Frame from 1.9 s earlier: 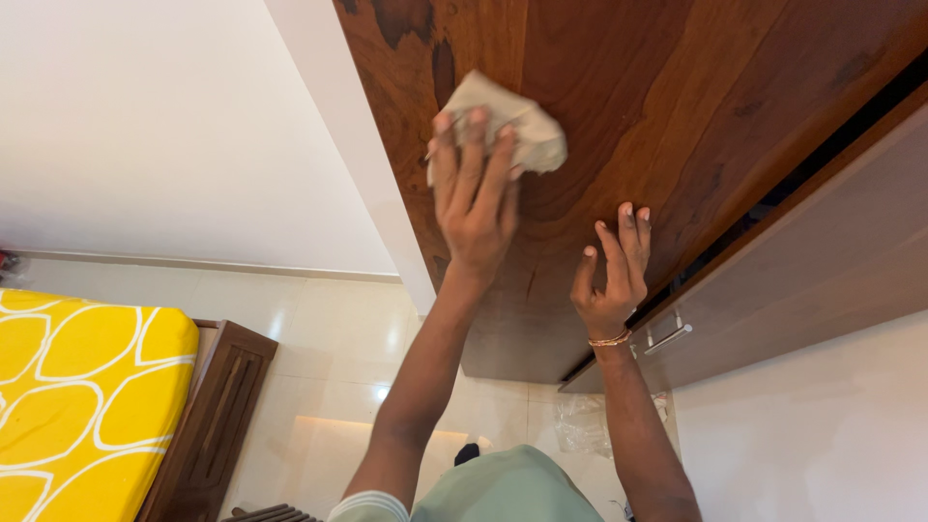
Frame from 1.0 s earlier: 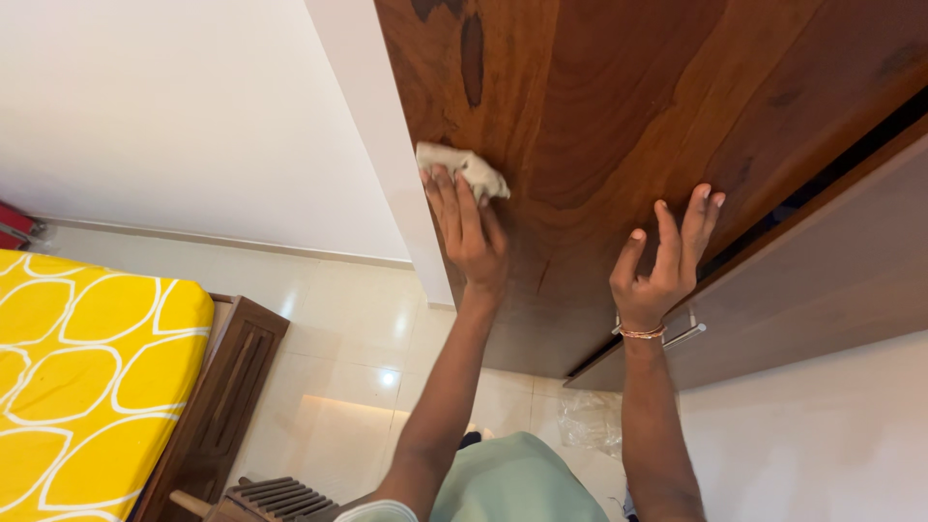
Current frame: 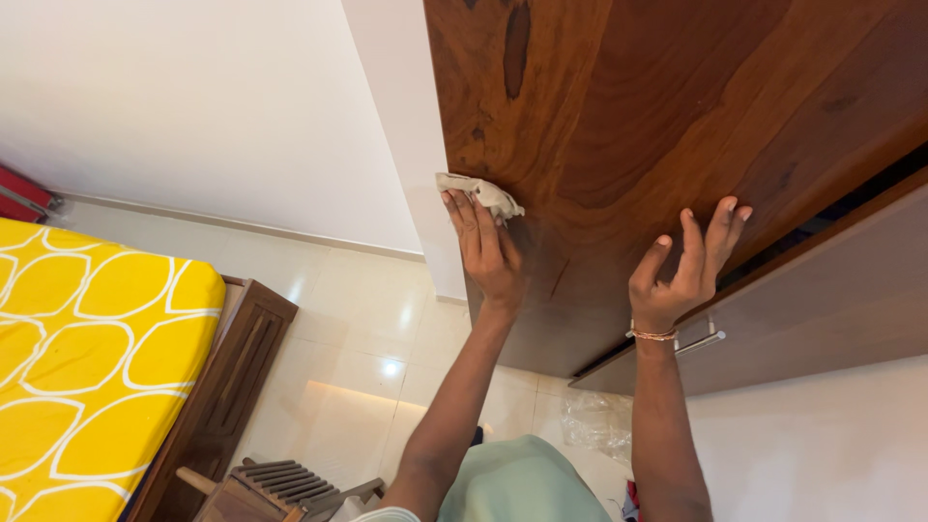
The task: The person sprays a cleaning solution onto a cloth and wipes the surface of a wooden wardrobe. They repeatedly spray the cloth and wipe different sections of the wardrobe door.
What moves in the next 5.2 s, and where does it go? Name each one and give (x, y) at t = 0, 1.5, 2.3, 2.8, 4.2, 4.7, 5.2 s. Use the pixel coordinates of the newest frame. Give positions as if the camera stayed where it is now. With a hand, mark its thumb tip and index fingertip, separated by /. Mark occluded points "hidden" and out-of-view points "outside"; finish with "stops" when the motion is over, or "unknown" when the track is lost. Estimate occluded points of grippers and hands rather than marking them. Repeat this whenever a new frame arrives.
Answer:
beige cleaning cloth: (481, 196) (491, 142) (549, 88) (570, 124) (489, 192) (589, 188) (691, 184)
left hand: (493, 217)/(477, 193) (501, 170)/(496, 139) (569, 119)/(580, 89) (575, 154)/(581, 124) (504, 217)/(495, 191) (555, 220)/(533, 172) (533, 223)/(530, 188)
right hand: (674, 236)/(685, 211) (676, 244)/(679, 220) (677, 245)/(675, 223) (681, 251)/(672, 223) (676, 250)/(666, 223) (576, 244)/(574, 220) (628, 200)/(658, 165)

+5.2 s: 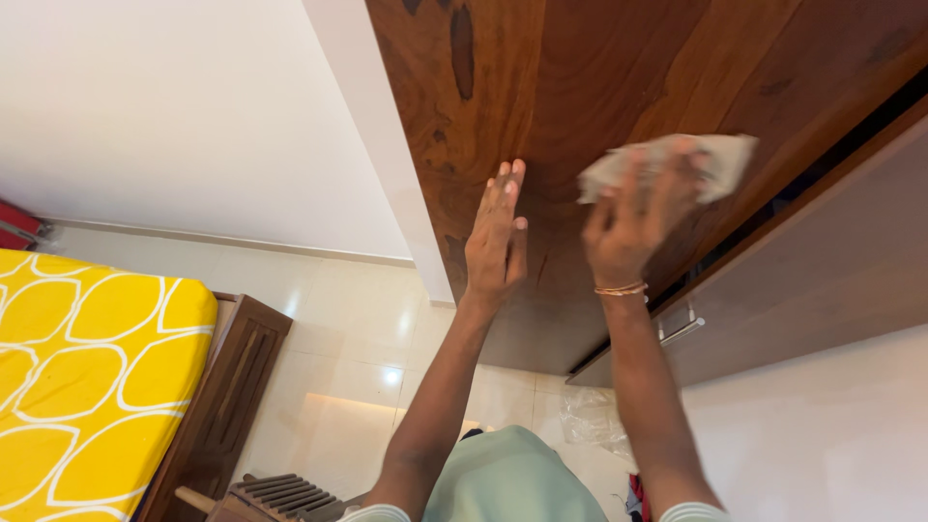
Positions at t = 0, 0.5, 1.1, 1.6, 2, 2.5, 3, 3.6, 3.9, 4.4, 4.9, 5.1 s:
beige cleaning cloth: (670, 167) (577, 186) (711, 196) (619, 152) (722, 174) (586, 151) (708, 182) (714, 157) (678, 206) (673, 141) (584, 208) (598, 156)
left hand: (519, 213)/(513, 178) (517, 217)/(502, 171) (521, 216)/(502, 168) (523, 220)/(505, 169) (524, 216)/(505, 166) (527, 218)/(503, 167) (523, 218)/(500, 169) (525, 224)/(502, 175) (527, 223)/(502, 175) stops
right hand: (611, 186)/(637, 150) (539, 217)/(536, 188) (670, 200)/(707, 170) (571, 177)/(575, 141) (681, 180)/(742, 153) (537, 176)/(527, 144) (656, 193)/(709, 160) (648, 177)/(724, 147) (637, 219)/(671, 191) (637, 160)/(646, 131) (561, 223)/(558, 199) (578, 178)/(573, 149)

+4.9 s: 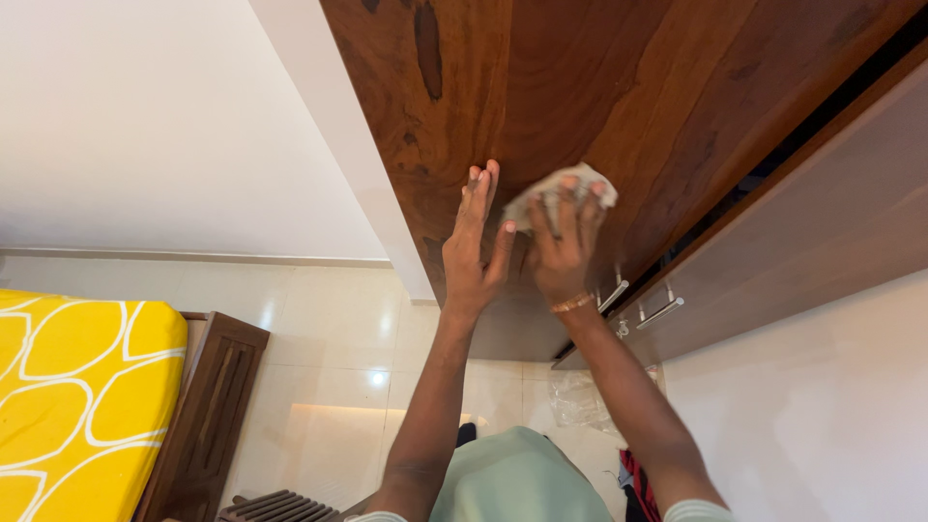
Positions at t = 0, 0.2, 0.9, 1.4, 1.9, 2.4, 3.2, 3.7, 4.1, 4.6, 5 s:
beige cleaning cloth: (561, 196) (571, 142) (550, 179) (569, 162) (464, 181) (473, 214) (440, 189) (471, 216) (501, 145) (414, 164) (469, 208)
left hand: (510, 217)/(483, 170) (512, 220)/(485, 171) (540, 244)/(553, 215) (580, 202)/(596, 165) (492, 206)/(490, 181) (499, 225)/(495, 210) (475, 207)/(480, 197) (499, 225)/(511, 209) (524, 163)/(547, 146) (425, 184)/(432, 162) (482, 216)/(495, 199)
right hand: (540, 214)/(535, 190) (553, 167)/(545, 137) (529, 209)/(535, 175) (615, 211)/(633, 188) (605, 205)/(634, 178) (586, 211)/(611, 178) (593, 210)/(614, 179) stops

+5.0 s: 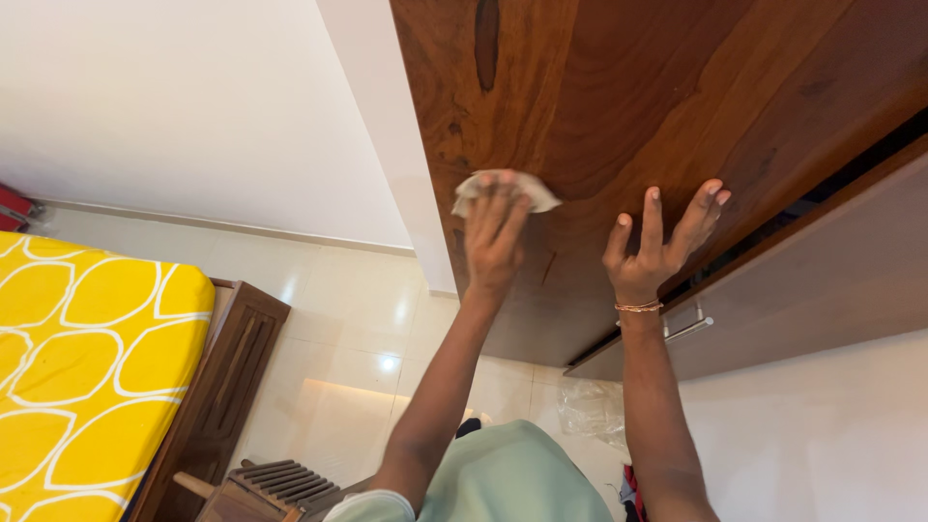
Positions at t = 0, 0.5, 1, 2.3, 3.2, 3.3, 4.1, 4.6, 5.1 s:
beige cleaning cloth: (505, 193) (556, 110) (476, 122) (617, 189) (641, 189) (599, 197) (670, 220) (602, 153) (567, 193)
left hand: (516, 203)/(531, 187) (569, 130)/(600, 106) (483, 142)/(502, 120) (628, 221)/(657, 198) (649, 219)/(681, 199) (616, 216)/(641, 201) (681, 244)/(701, 235) (611, 172)/(637, 153) (581, 219)/(599, 194)
right hand: (628, 213)/(652, 186) (630, 211)/(654, 184) (632, 214)/(655, 186) (641, 229)/(640, 211) (697, 250)/(708, 225) (700, 253)/(709, 226) (752, 294)/(754, 273) (700, 283)/(698, 266) (591, 245)/(584, 216)

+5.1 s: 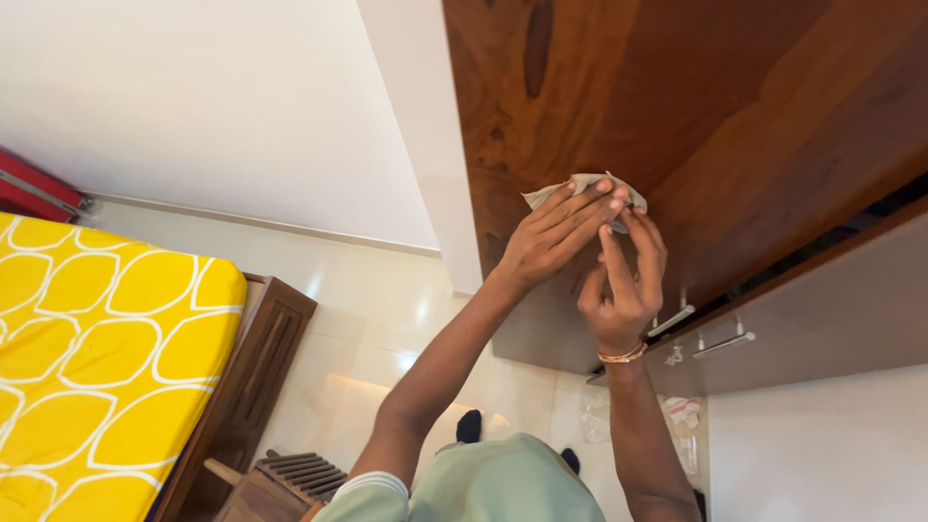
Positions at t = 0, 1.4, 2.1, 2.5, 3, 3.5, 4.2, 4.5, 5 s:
beige cleaning cloth: (587, 197) (536, 204) (664, 165) (632, 227) (839, 112) (694, 241) (572, 212) (575, 210) (727, 199)
left hand: (601, 224)/(620, 199) (524, 220)/(532, 206) (633, 185)/(663, 164) (616, 234)/(636, 225) (786, 147)/(830, 119) (663, 260)/(683, 246) (544, 229)/(540, 217) (525, 234)/(537, 213) (510, 236)/(521, 202)
right hand: (610, 251)/(604, 222) (553, 217)/(549, 205) (690, 183)/(686, 165) (657, 235)/(648, 224) (850, 124)/(863, 119) (700, 252)/(700, 245) (570, 228)/(563, 206) (541, 229)/(557, 208) (707, 202)/(733, 194)

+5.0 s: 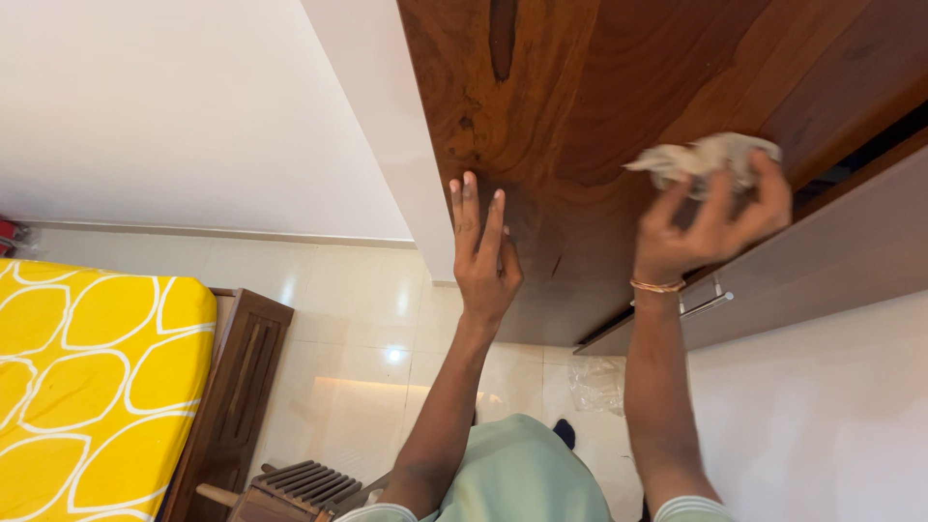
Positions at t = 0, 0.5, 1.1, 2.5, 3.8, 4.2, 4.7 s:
beige cleaning cloth: (708, 164) (628, 161) (744, 176) (740, 215) (714, 117) (577, 148) (811, 174)
right hand: (688, 169)/(712, 159) (561, 192)/(607, 157) (728, 178)/(712, 170) (737, 222)/(766, 198) (699, 131)/(705, 99) (551, 155)/(558, 150) (795, 186)/(831, 154)

